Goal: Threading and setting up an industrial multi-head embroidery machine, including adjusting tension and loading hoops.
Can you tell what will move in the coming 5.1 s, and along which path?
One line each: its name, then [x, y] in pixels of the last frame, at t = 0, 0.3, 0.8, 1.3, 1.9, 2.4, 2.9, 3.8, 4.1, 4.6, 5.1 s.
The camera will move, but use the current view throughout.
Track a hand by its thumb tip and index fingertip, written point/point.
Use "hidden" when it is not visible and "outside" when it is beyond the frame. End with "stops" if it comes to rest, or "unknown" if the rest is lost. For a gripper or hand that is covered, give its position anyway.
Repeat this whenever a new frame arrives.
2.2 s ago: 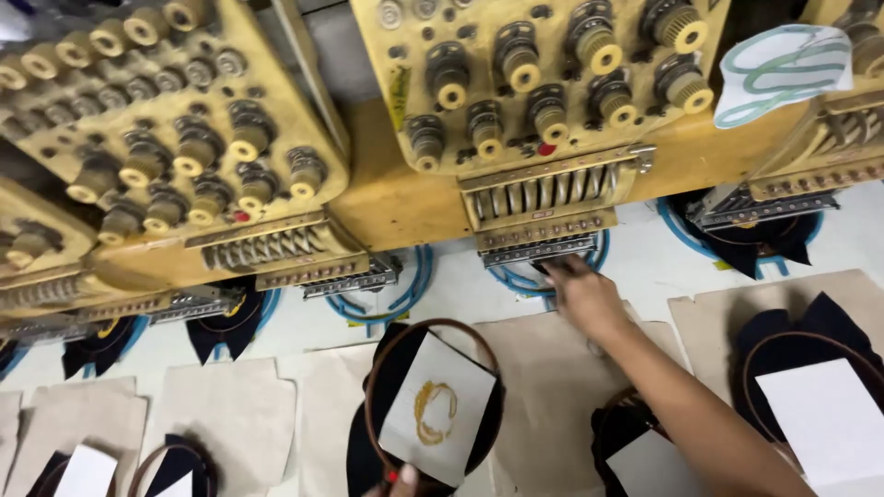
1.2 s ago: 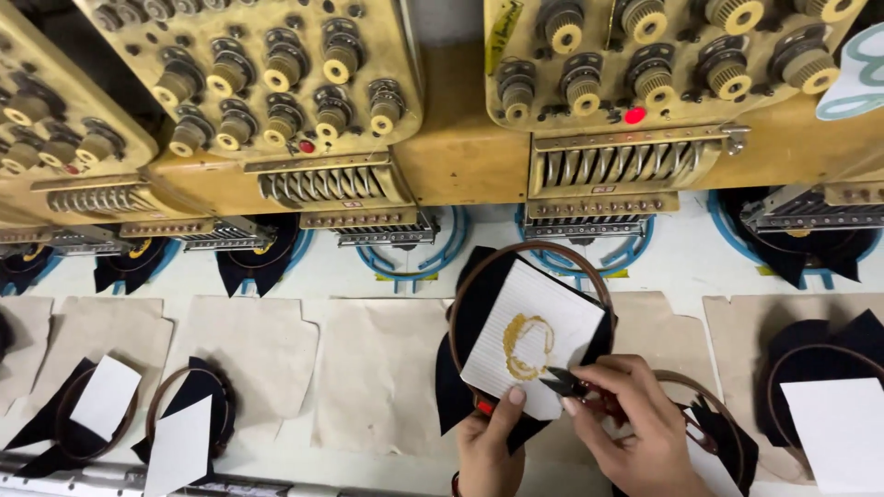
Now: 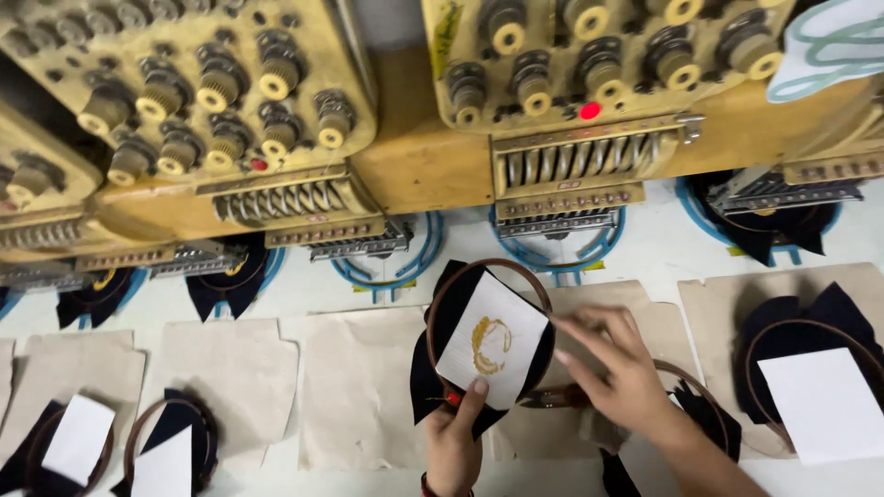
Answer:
round embroidery hoop with black fabric and gold design: [489, 337] [495, 340] [514, 354] [613, 361] [570, 247] [563, 237] [562, 238] [556, 244] [556, 250] [553, 255] [566, 258]
left hand: [483, 380]/[490, 376] [484, 382]/[484, 371] [497, 393]/[465, 342] [597, 428]/[558, 349] [524, 252]/[523, 234] [524, 245]/[522, 224] [524, 251]/[525, 225] [516, 259]/[521, 229] [514, 266]/[519, 238] [511, 269]/[516, 240] [530, 282]/[537, 246]
right hand: [558, 359]/[555, 322] [557, 333]/[554, 318] [689, 466]/[665, 431] [647, 350]/[640, 344] [606, 215]/[613, 208] [599, 196]/[606, 203] [596, 206]/[603, 198] [592, 210]/[602, 189] [594, 219]/[600, 196] [596, 219]/[603, 202] [602, 217]/[614, 190]

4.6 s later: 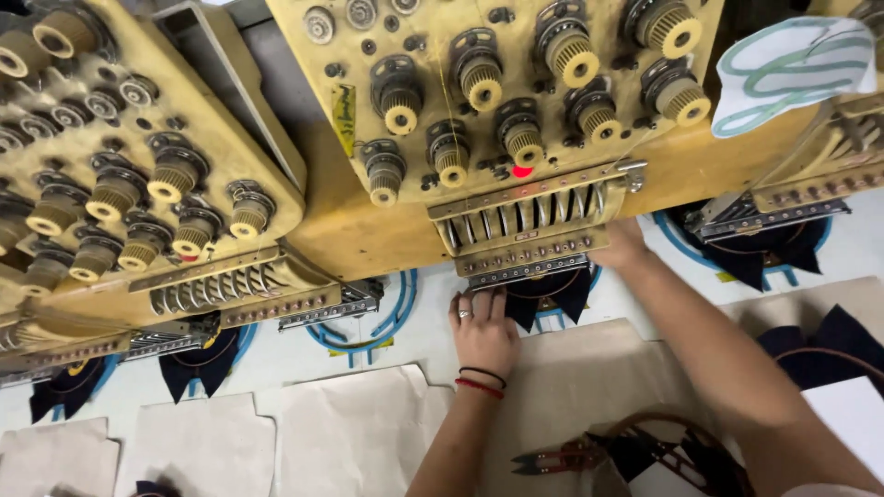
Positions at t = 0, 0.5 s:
left hand: [501, 319]/[502, 288] [521, 332]/[524, 293]

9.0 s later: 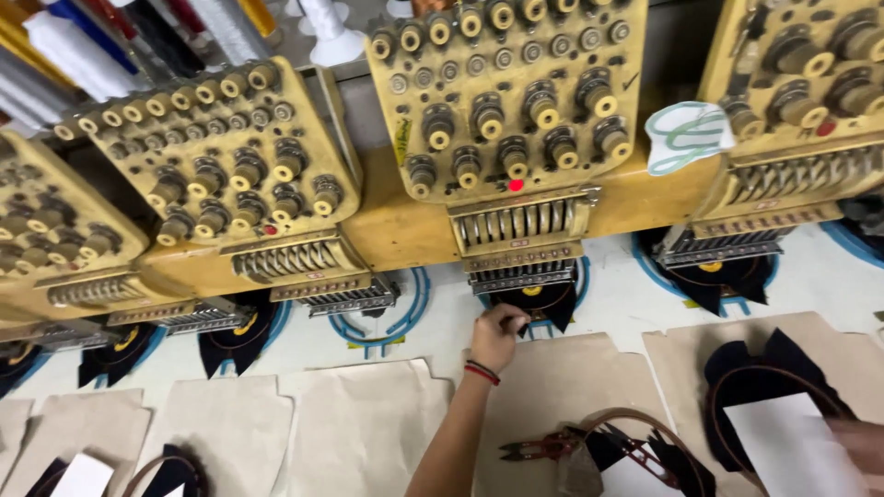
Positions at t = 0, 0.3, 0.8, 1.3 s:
red-handled thread snips: [536, 449] [536, 449] [554, 355] [550, 300]
left hand: [525, 316]/[527, 317] [490, 320]/[497, 322] [480, 309]/[484, 307] [484, 309]/[486, 306]
right hand: [821, 484]/[791, 464] [569, 442]/[561, 418] [558, 359]/[550, 348] [544, 308]/[545, 294]

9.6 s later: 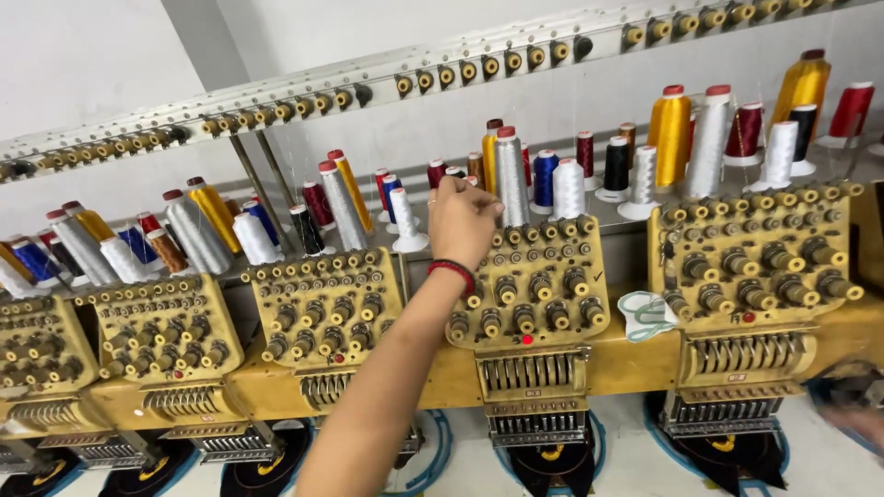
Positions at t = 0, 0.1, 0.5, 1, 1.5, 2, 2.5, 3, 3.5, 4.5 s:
red-handled thread snips: hidden hidden [563, 238] [577, 196] [541, 198] stops
left hand: [500, 209]/[494, 203] [501, 212]/[495, 207] [552, 231]/[546, 234] [518, 208]/[521, 242] [487, 215]/[492, 224] stops

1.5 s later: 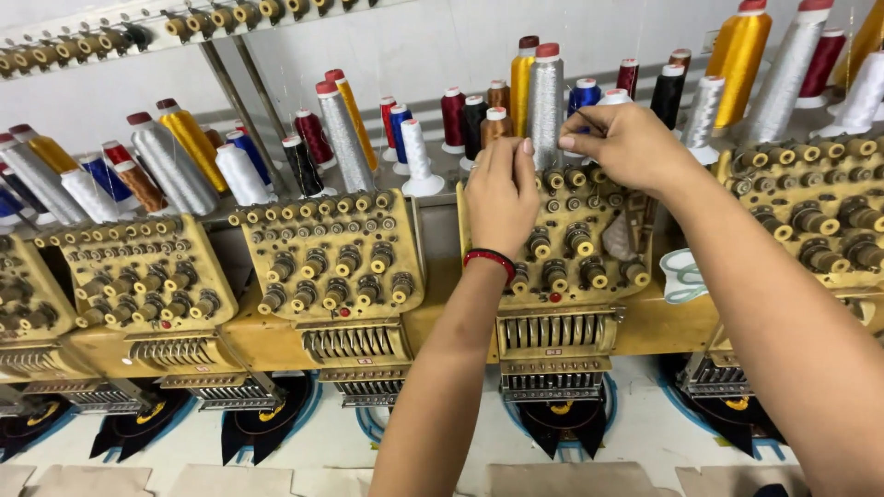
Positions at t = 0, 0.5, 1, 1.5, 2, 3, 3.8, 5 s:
left hand: [525, 145]/[529, 157] [527, 146]/[527, 157] [527, 147]/[529, 159] [529, 146]/[530, 158] [529, 150]/[531, 158] [531, 149]/[533, 156] [547, 165]/[540, 162] [560, 217]/[555, 220]
right hand: [560, 141]/[558, 137] [556, 139]/[556, 140] [557, 141]/[558, 143] [557, 150]/[558, 152] [553, 139]/[558, 143] [557, 138]/[557, 138] [550, 154]/[557, 148] [571, 163]/[578, 148]

